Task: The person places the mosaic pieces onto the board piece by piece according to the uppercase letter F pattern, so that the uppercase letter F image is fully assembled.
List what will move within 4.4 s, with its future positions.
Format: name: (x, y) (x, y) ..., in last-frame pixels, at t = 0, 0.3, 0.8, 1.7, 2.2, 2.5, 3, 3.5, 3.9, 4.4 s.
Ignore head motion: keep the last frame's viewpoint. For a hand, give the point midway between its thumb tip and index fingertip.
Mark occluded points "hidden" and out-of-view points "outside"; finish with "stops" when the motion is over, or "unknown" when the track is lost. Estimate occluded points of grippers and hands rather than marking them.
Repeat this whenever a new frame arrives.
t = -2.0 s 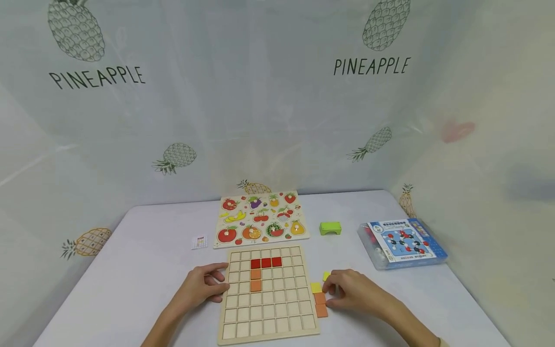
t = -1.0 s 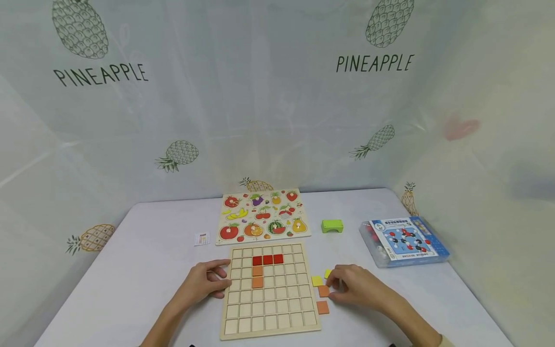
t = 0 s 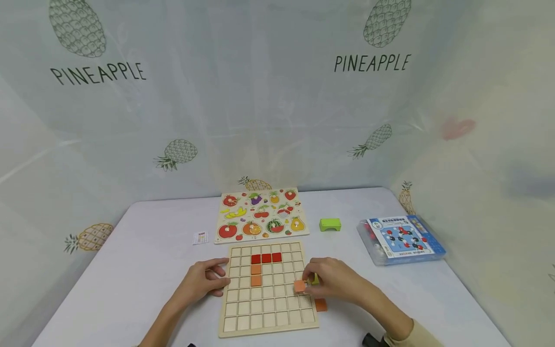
orange square tile: (300, 286) (278, 286) (259, 292) stops
right hand: (306, 291) (283, 291) (265, 296) (262, 297) (262, 297) (264, 297) (273, 295) (314, 299) (323, 308) (325, 310)

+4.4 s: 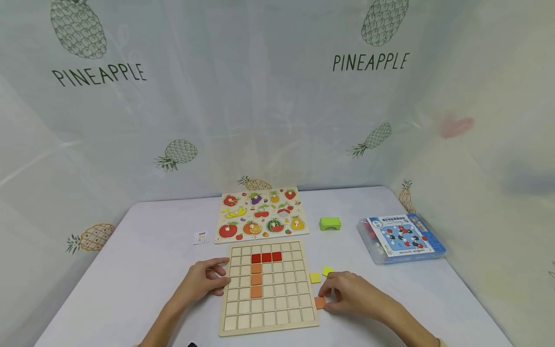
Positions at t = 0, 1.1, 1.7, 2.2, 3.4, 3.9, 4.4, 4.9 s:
orange square tile: (320, 303) (322, 299) (306, 295) (280, 298) (256, 306) stops
right hand: (324, 308) (326, 305) (308, 300) (283, 303) (259, 309) (257, 310) (261, 309) (291, 293)

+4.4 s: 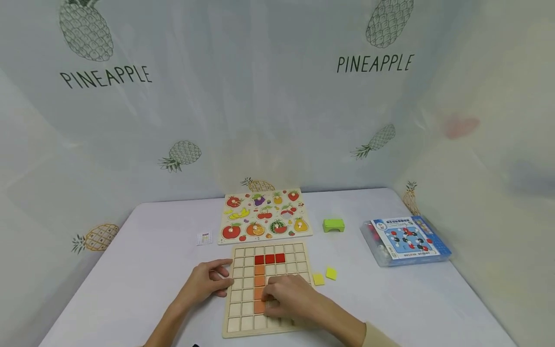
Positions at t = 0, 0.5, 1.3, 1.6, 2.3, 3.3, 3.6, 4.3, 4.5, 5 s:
yellow square tile: (318, 280) (318, 279) (319, 279) (318, 280) (317, 278) (285, 278) (276, 280) (271, 280) stops
right hand: (265, 310) (294, 295) (320, 285) (320, 286) (318, 283) (284, 284) (275, 285) (269, 285) (270, 285) (285, 278)

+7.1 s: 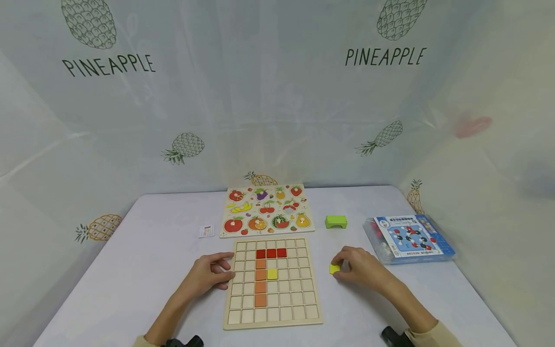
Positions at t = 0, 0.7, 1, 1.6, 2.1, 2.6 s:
yellow square tile: (334, 269) (326, 268) (316, 269) (293, 270) (284, 274) (283, 274)
right hand: (337, 274) (328, 274) (317, 274) (293, 276) (284, 279) (283, 279)

